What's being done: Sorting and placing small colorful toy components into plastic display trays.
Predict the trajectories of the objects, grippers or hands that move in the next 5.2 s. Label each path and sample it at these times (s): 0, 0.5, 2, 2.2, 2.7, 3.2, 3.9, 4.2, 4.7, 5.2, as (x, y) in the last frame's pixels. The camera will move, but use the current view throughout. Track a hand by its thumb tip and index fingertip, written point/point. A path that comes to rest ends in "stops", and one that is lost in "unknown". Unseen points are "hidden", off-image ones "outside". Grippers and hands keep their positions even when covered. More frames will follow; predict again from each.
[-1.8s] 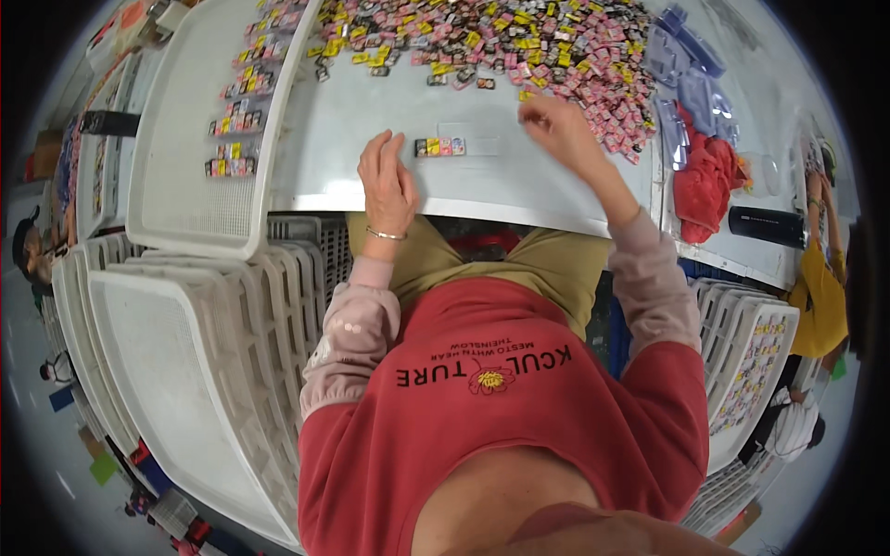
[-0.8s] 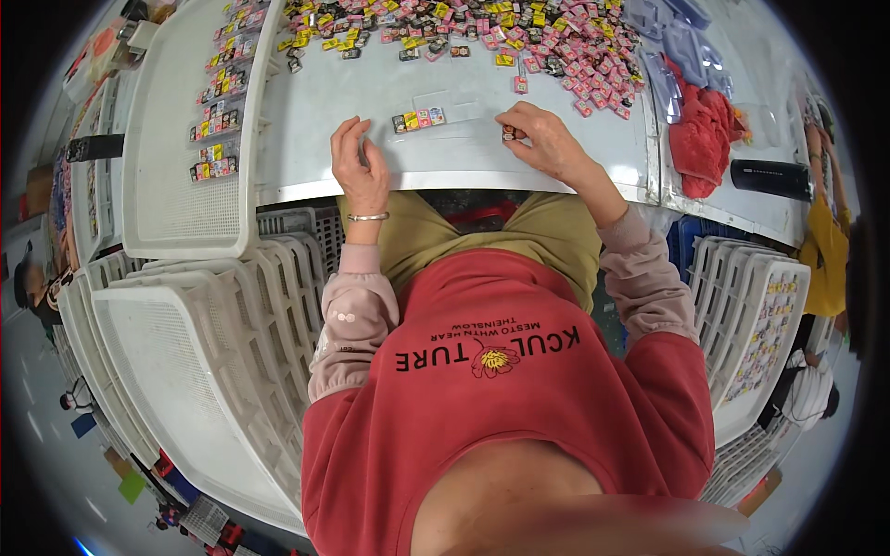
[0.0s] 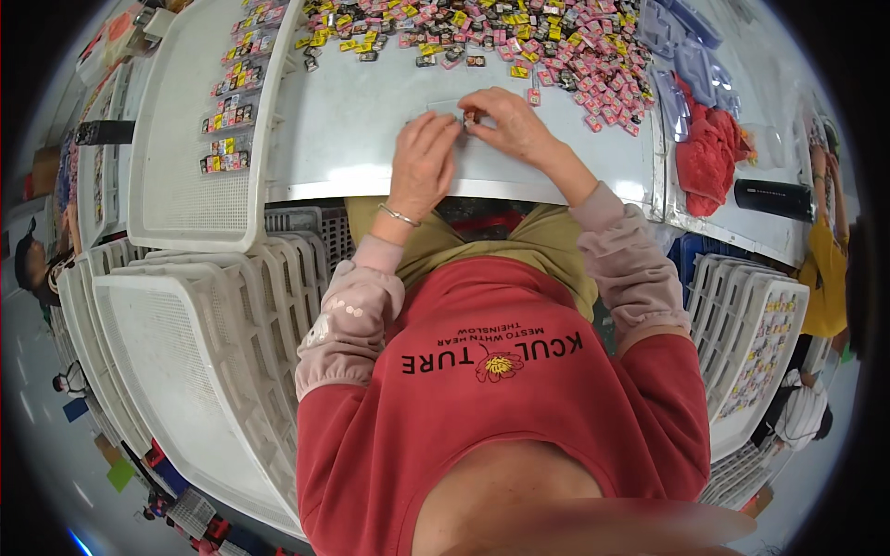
pink toy piece: (534, 96) (534, 96) (474, 123) (474, 123) (474, 122) (473, 123) hidden hidden hidden (472, 127)
yellow toy piece: (520, 71) (520, 71) (520, 71) (520, 71) (519, 66) (503, 88) (477, 123) stops
left hand: (439, 148)/(453, 125) (447, 156)/(459, 126) (453, 160)/(467, 133) (454, 159)/(469, 133) (452, 157)/(473, 129) (453, 161)/(470, 130) (458, 155)/(475, 128) (456, 159)/(472, 129) (455, 160)/(472, 131) (402, 131)/(404, 111)
right hand: (472, 123)/(466, 110) (483, 132)/(463, 105) (512, 136)/(483, 116) (509, 139)/(479, 120) (518, 81)/(506, 65) (527, 96)/(508, 82) (486, 132)/(480, 121) (495, 138)/(485, 123) (513, 90)/(502, 72) (497, 79)/(488, 69)

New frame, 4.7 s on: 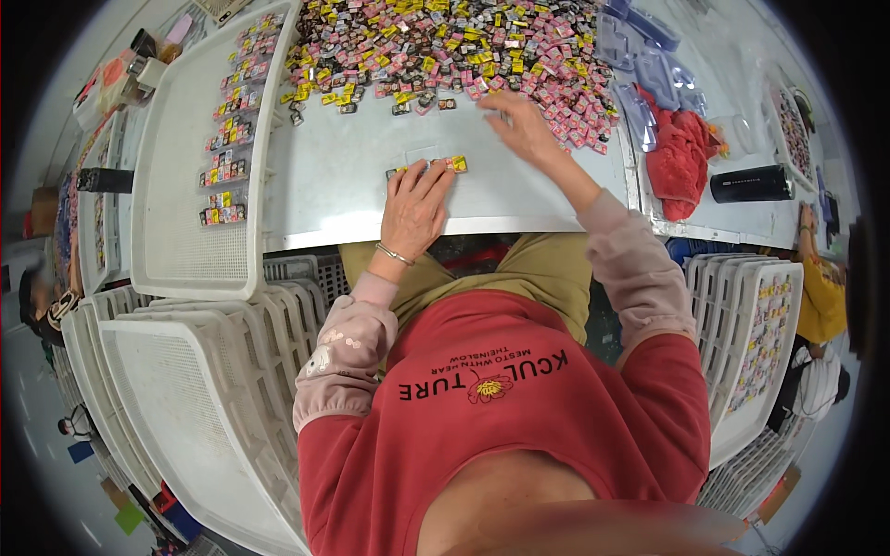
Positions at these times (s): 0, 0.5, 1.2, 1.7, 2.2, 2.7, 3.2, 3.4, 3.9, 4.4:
pink toy piece with white back: hidden hidden (460, 112) (457, 120) (419, 155) (417, 156) (414, 161) stops
left hand: (438, 201)/(451, 171) (387, 177)/(387, 158) (384, 186)/(382, 167) (399, 194)/(398, 171) (422, 205)/(422, 180) stops
right hand: (487, 127)/(475, 111) (470, 119)/(461, 111) (468, 115)/(460, 108) (453, 116)/(456, 112) (417, 148)/(423, 148) (427, 146)/(421, 142) (431, 155)/(418, 153) (428, 141)/(419, 138) (426, 138)/(417, 132) (459, 113)/(452, 97)

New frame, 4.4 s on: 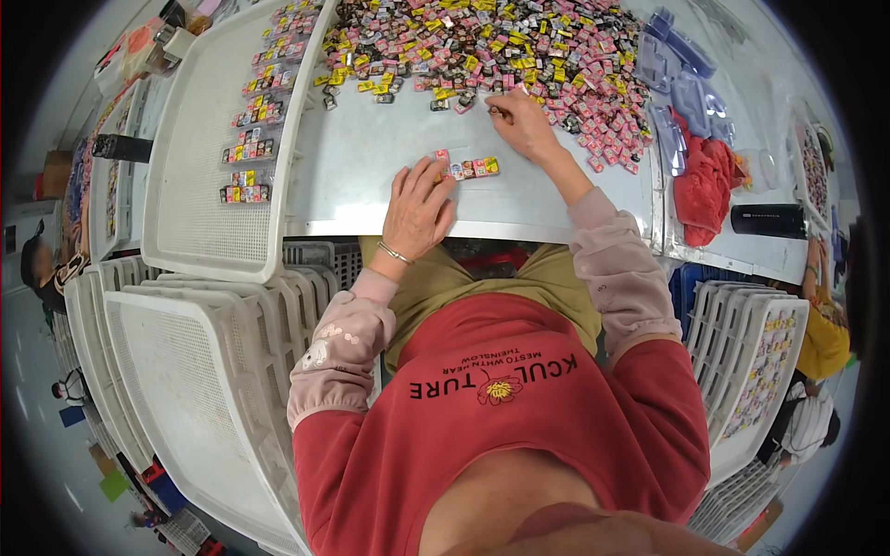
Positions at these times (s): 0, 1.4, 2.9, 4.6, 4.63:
dark brown toy piece: (494, 110) (449, 154) stops
pink and white toy piece: hidden hidden (521, 85) (473, 132) (470, 135)
left hand: (448, 203)/(453, 179) (449, 204)/(447, 180) (447, 201)/(448, 172) stops
right hand: (494, 115)/(489, 98) (486, 116)/(478, 107) (520, 89)/(513, 83) (476, 131)/(473, 124) (472, 135)/(470, 129)

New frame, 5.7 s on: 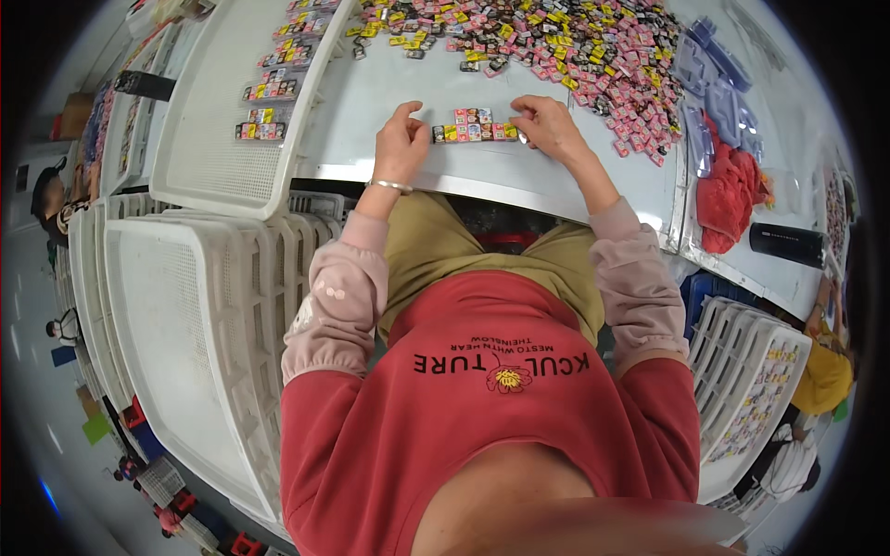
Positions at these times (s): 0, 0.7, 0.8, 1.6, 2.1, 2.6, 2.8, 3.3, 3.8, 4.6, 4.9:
clear plastic display tray: (476, 129) (440, 110) (429, 105) (260, 135) (258, 134) (268, 127) (253, 136) (262, 129) (250, 134) (240, 126) (229, 121)
brown toy piece: (487, 132) (450, 114) (439, 113) hidden hidden hidden hidden hidden hidden hidden hidden
pink toy piece: (498, 131) (464, 115) (453, 112) hidden hidden hidden hidden hidden hidden hidden hidden
yellow toy piece: (510, 131) (481, 116) (469, 112) hidden hidden hidden hidden hidden hidden hidden hidden
pink toy piece with white back: (460, 117) (425, 92) (412, 90) hidden hidden hidden hidden hidden hidden hidden hidden
dark brown toy piece: (473, 115) (439, 93) (427, 90) hidden hidden hidden hidden hidden hidden hidden hidden
pink and white toy piece: (484, 115) (454, 94) (445, 90) hidden hidden hidden hidden hidden hidden hidden hidden
stack of filled clear display trays: (260, 128) (260, 128) (260, 128) (260, 128) (260, 128) hidden hidden hidden hidden (242, 131) (231, 125)
left hand: (419, 126)/(416, 106) (405, 108)/(416, 99) (387, 109)/(399, 96) (236, 138)/(237, 135) (241, 128)/(235, 140) (260, 126)/(246, 138) (250, 129)/(239, 142) (254, 125)/(249, 128) (250, 121)/(226, 156) (223, 131)/(228, 123) (211, 126)/(214, 111)
right hand: (515, 118)/(514, 108) (492, 101)/(487, 90) (483, 98)/(478, 88) (501, 118)/(495, 112) (495, 118)/(491, 111) (500, 119)/(495, 112) (490, 121)/(484, 114) stops

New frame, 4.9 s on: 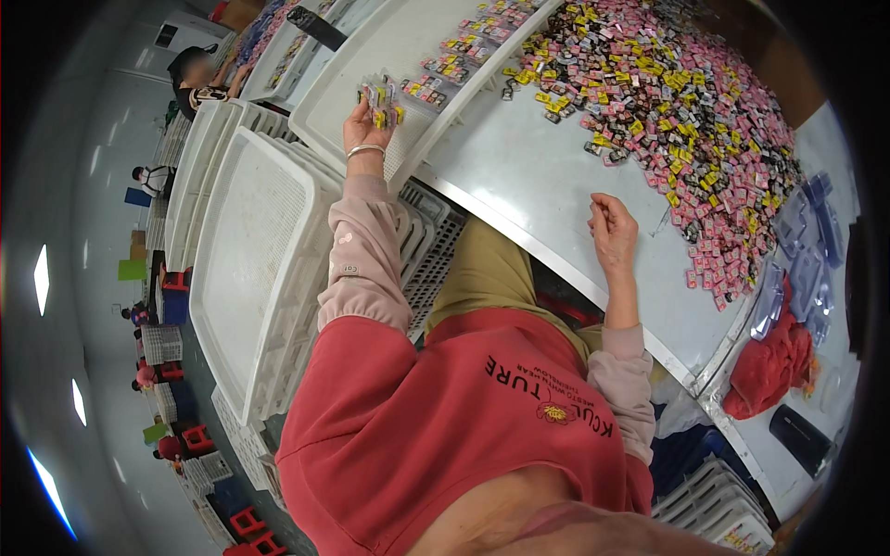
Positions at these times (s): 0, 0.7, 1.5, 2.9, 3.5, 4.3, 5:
clear plastic display tray: (380, 100) (371, 97) (391, 107) (411, 119) stops
stack of filled clear display trays: (380, 107) (370, 104) (391, 113) (410, 124) (413, 119) stops
left hand: (362, 98)/(370, 86) (356, 99)/(366, 93) (377, 99)/(380, 92) (374, 121)/(390, 126) (387, 143)/(385, 137) (383, 145)/(394, 140) (414, 107)/(416, 112)
right hand: (595, 205)/(593, 197) (594, 205)/(592, 196) (598, 207)/(596, 199) (602, 207)/(601, 200) (580, 178)/(581, 169) (427, 141)/(416, 99) (430, 139)/(420, 112)

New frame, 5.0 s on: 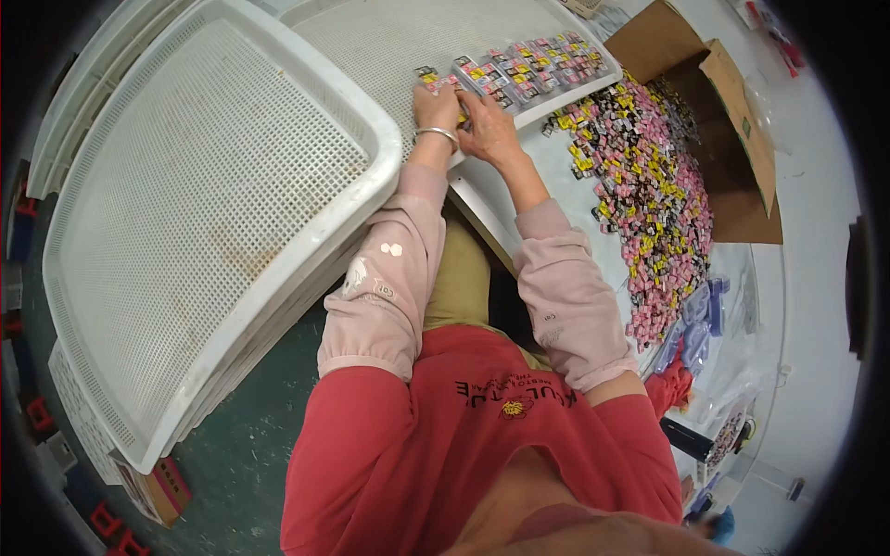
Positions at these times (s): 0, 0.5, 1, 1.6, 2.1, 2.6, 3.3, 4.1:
clear plastic display tray: (444, 92) (434, 89) (438, 91) (521, 107) (602, 204) (699, 238) (686, 213) (413, 93)
stack of filled clear display trays: (441, 96) (431, 93) (434, 95) (513, 110) (595, 204) (692, 238) (678, 216) (409, 98)
left hand: (443, 84)/(431, 86) (439, 78)/(420, 88) (441, 81)/(429, 83) (513, 86)/(523, 85) (596, 162)/(606, 175) (680, 220)/(681, 218) (662, 173)/(668, 152) (408, 82)/(374, 83)
right hand: (454, 129)/(458, 96) (452, 128)/(451, 95) (449, 127)/(445, 101) (598, 150)/(576, 132) (613, 193)/(609, 183) (711, 247)/(697, 226) (702, 226)/(684, 200) (510, 87)/(520, 73)

